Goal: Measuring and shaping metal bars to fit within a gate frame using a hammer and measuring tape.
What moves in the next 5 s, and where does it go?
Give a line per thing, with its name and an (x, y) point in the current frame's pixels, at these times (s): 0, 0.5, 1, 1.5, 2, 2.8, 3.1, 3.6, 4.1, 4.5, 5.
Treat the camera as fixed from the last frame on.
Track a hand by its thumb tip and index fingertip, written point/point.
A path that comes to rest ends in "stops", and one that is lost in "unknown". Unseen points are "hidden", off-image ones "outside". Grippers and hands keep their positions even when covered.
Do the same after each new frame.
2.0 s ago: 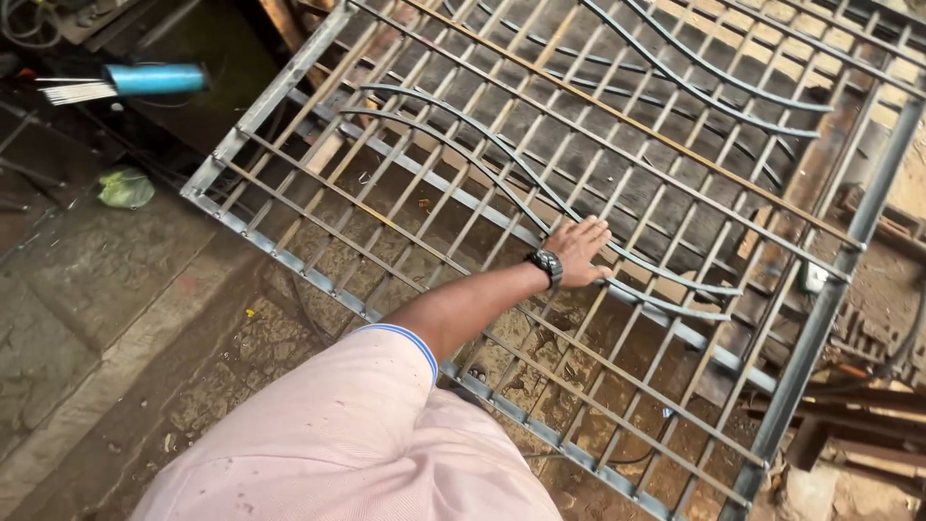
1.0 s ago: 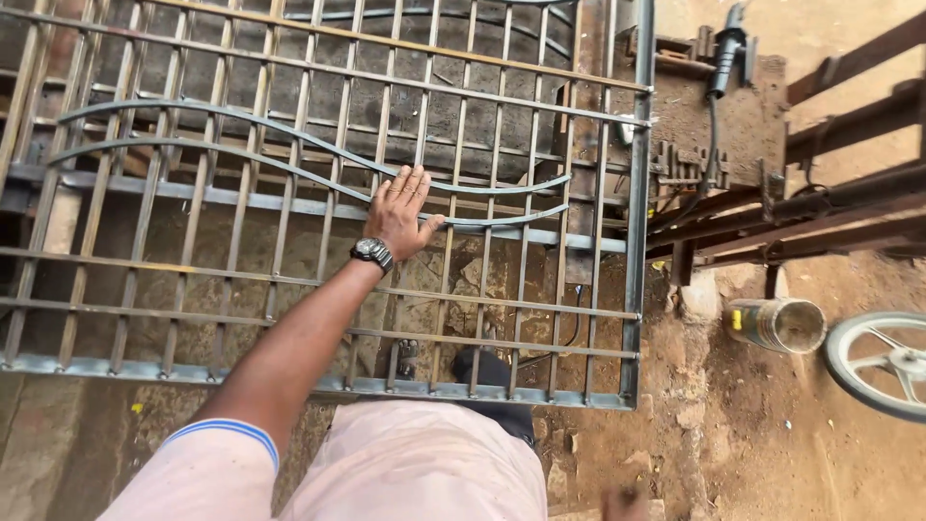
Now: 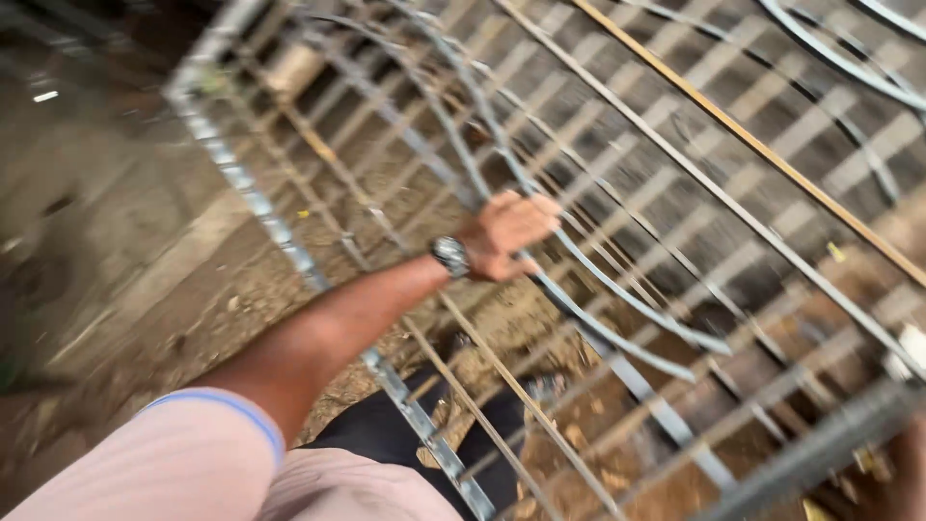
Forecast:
tape measure: (909, 352) (826, 499) outside outside outside outside outside outside outside outside outside
wavy metal bar: (472, 177) (472, 177) (472, 177) (472, 177) (527, 198) (536, 224) (540, 224) (538, 224) (534, 230) (540, 232) (544, 226)
left hand: (534, 265)/(549, 222) (543, 288)/(565, 239) (586, 305)/(605, 258) (614, 296)/(627, 251) (609, 299)/(631, 271) (598, 289)/(613, 282) (598, 285)/(615, 278) (595, 280)/(613, 276) (590, 281)/(608, 279) (593, 280)/(611, 279) (596, 274)/(616, 274)
right hand: (891, 370)/outside (870, 395)/(918, 384) outside outside unknown

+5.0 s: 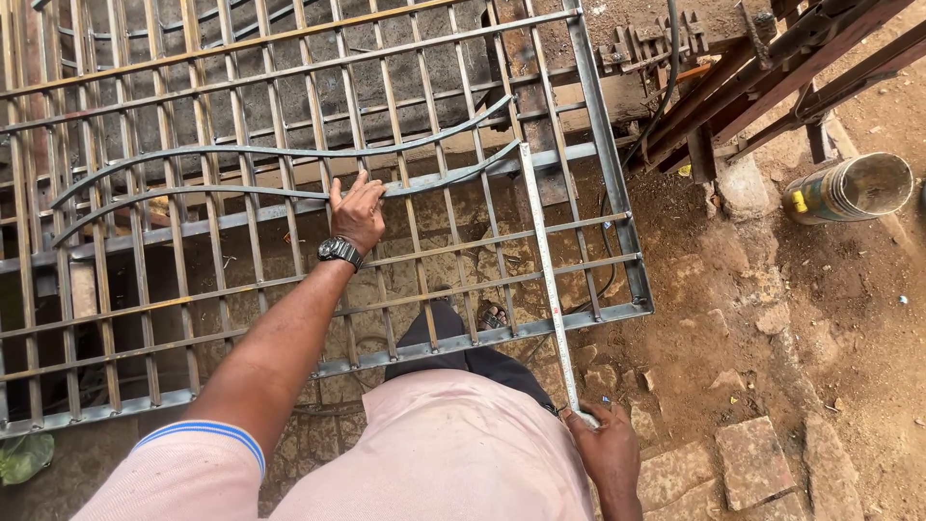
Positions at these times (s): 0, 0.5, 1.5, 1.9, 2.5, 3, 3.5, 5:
tape measure: (584, 418) (586, 421) (556, 376) (558, 358) (561, 349) (564, 352) (577, 365) (578, 459)
wavy metal bar: (289, 152) (289, 152) (311, 152) (311, 161) (300, 164) (308, 164) (311, 166) (296, 162)
left hand: (373, 202)/(383, 190) (376, 201)/(387, 189) (409, 205)/(409, 185) (408, 195)/(412, 180) (395, 194)/(406, 187) (400, 193)/(409, 187) (405, 199)/(410, 185) (424, 220)/(429, 207)
right hand: (567, 417)/(584, 407) (567, 422)/(585, 412) (548, 366)/(562, 367) (546, 349)/(564, 351) (551, 346)/(566, 346) (554, 347)/(568, 347) (563, 358)/(578, 358) (562, 453)/(581, 449)

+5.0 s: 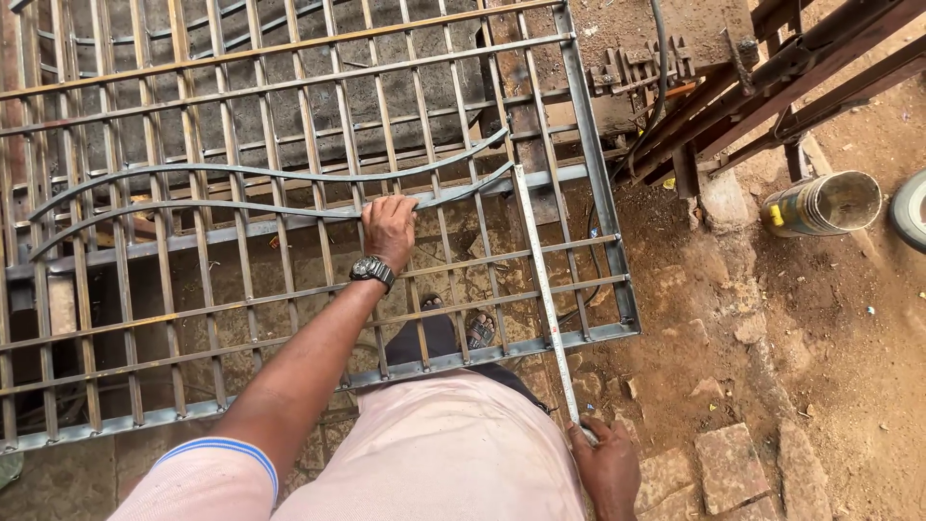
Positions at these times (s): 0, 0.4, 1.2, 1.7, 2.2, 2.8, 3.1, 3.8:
tape measure: (584, 433) (584, 441) (580, 443) (577, 391) (561, 338) (552, 333) (556, 332) (594, 453)
left hand: (412, 215)/(415, 202) (415, 219)/(417, 206) (418, 211)/(422, 200) (426, 208)/(424, 194) (423, 198)/(425, 184) stops
right hand: (569, 428)/(586, 423) (567, 436)/(584, 430) (562, 433)/(580, 430) (563, 385)/(579, 380) (550, 331)/(563, 330) (541, 327)/(556, 326) (546, 329)/(561, 328) (580, 444)/(597, 439)

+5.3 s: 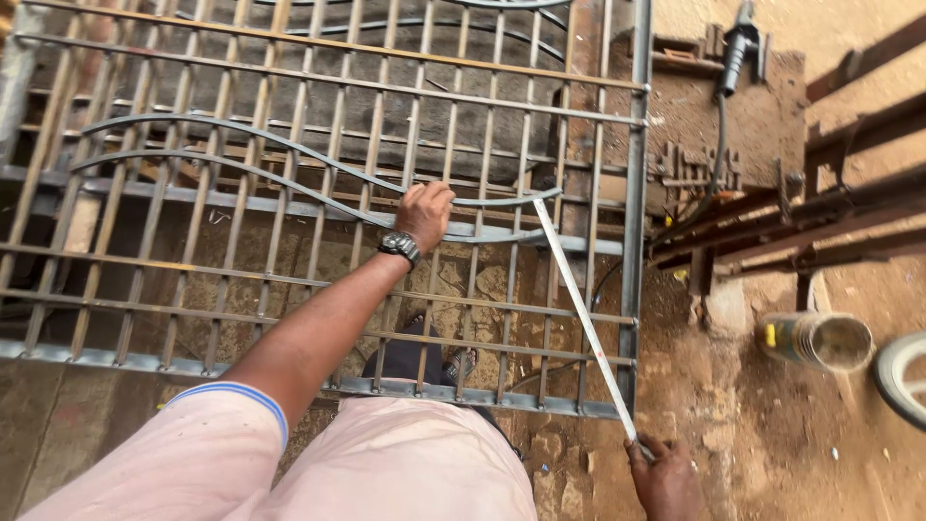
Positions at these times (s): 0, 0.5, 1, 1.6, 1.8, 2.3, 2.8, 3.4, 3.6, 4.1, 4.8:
tape measure: (642, 452) (548, 398) (436, 335) (119, 455) (58, 491) (47, 466) (32, 460) (29, 455) (30, 454) (35, 454) (145, 442)
wavy metal bar: (310, 192) (310, 192) (310, 192) (310, 192) (310, 192) (279, 174) (277, 181) (273, 177) (260, 175) (252, 175) (230, 227)
wavy metal bar: (321, 158) (245, 145) (336, 145) (336, 145) (336, 145) (336, 145) (336, 145) (336, 145) (336, 145) (336, 145) (340, 178)
left hand: (446, 204)/(450, 197) (395, 186)/(400, 175) (186, 240)/(183, 225) (100, 180)/(112, 172) (113, 177)/(126, 170) (112, 167)/(122, 170) (122, 161)/(128, 165) (135, 159)/(133, 158) (132, 158)/(127, 157) (139, 160)/(131, 161) (123, 170)/(126, 162)

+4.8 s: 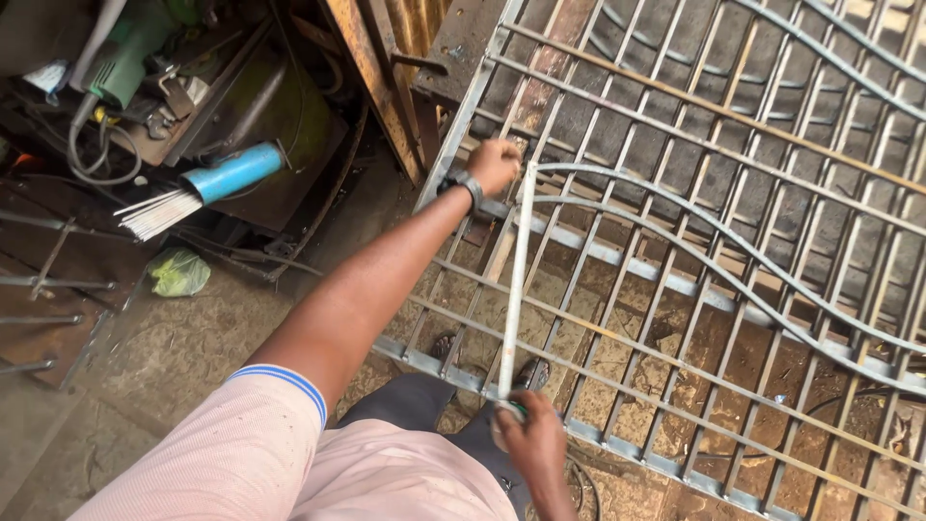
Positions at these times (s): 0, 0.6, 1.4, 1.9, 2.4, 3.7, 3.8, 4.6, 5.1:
tape measure: (508, 415) (538, 427) (537, 421) (524, 397) (490, 313) (499, 315) (498, 317) (489, 319) (470, 322)
wavy metal bar: (731, 234) (700, 242) (703, 237) (707, 241) (715, 237) (718, 235) (719, 239) (711, 237) (691, 228)
left hand: (517, 165)/(520, 159) (503, 195)/(503, 187) (501, 189)/(501, 185) (505, 191)/(502, 182) (506, 196)/(518, 181) (516, 189)/(518, 181) (515, 188)/(516, 181) (506, 186)/(509, 180) (485, 191)/(490, 187)
right hand: (502, 411)/(508, 402) (532, 425)/(539, 413) (531, 421)/(540, 410) (519, 393)/(530, 385) (484, 314)/(492, 307) (494, 310)/(501, 305) (493, 312)/(500, 306) (483, 314)/(490, 308) (465, 318)/(473, 312)

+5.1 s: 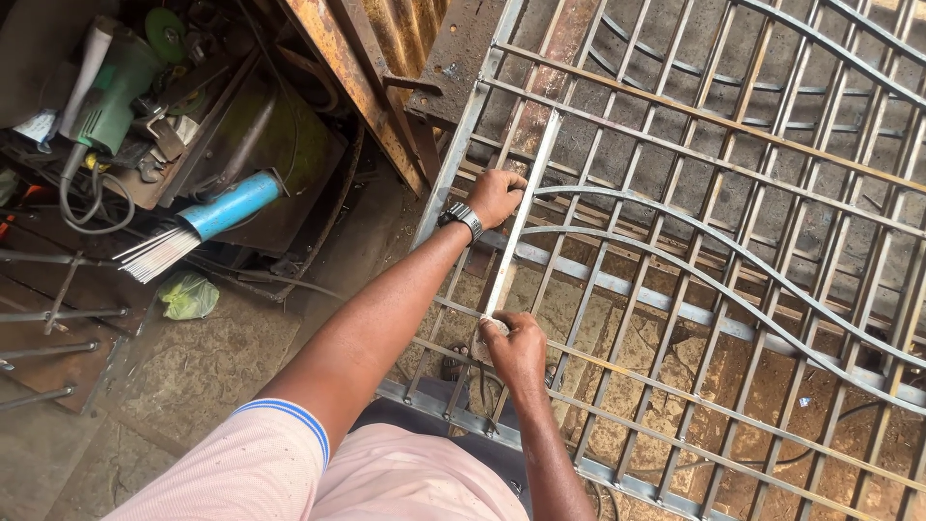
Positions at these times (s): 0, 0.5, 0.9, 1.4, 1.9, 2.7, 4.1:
tape measure: (492, 329) (497, 330) (518, 341) (518, 340) (566, 415) outside outside
wavy metal bar: (741, 252) (756, 259) (779, 287) (795, 287) (762, 265) (717, 287) (714, 293)
left hand: (520, 191)/(526, 188) (531, 192)/(536, 189) (555, 205)/(556, 196) (556, 198)/(560, 193) (519, 204)/(515, 191) (821, 385)/(845, 359) (806, 347)/(822, 340)
right hand: (487, 324)/(496, 318) (493, 324)/(501, 319) (514, 334)/(521, 325) (514, 333)/(523, 325) (561, 408)/(574, 399) outside outside

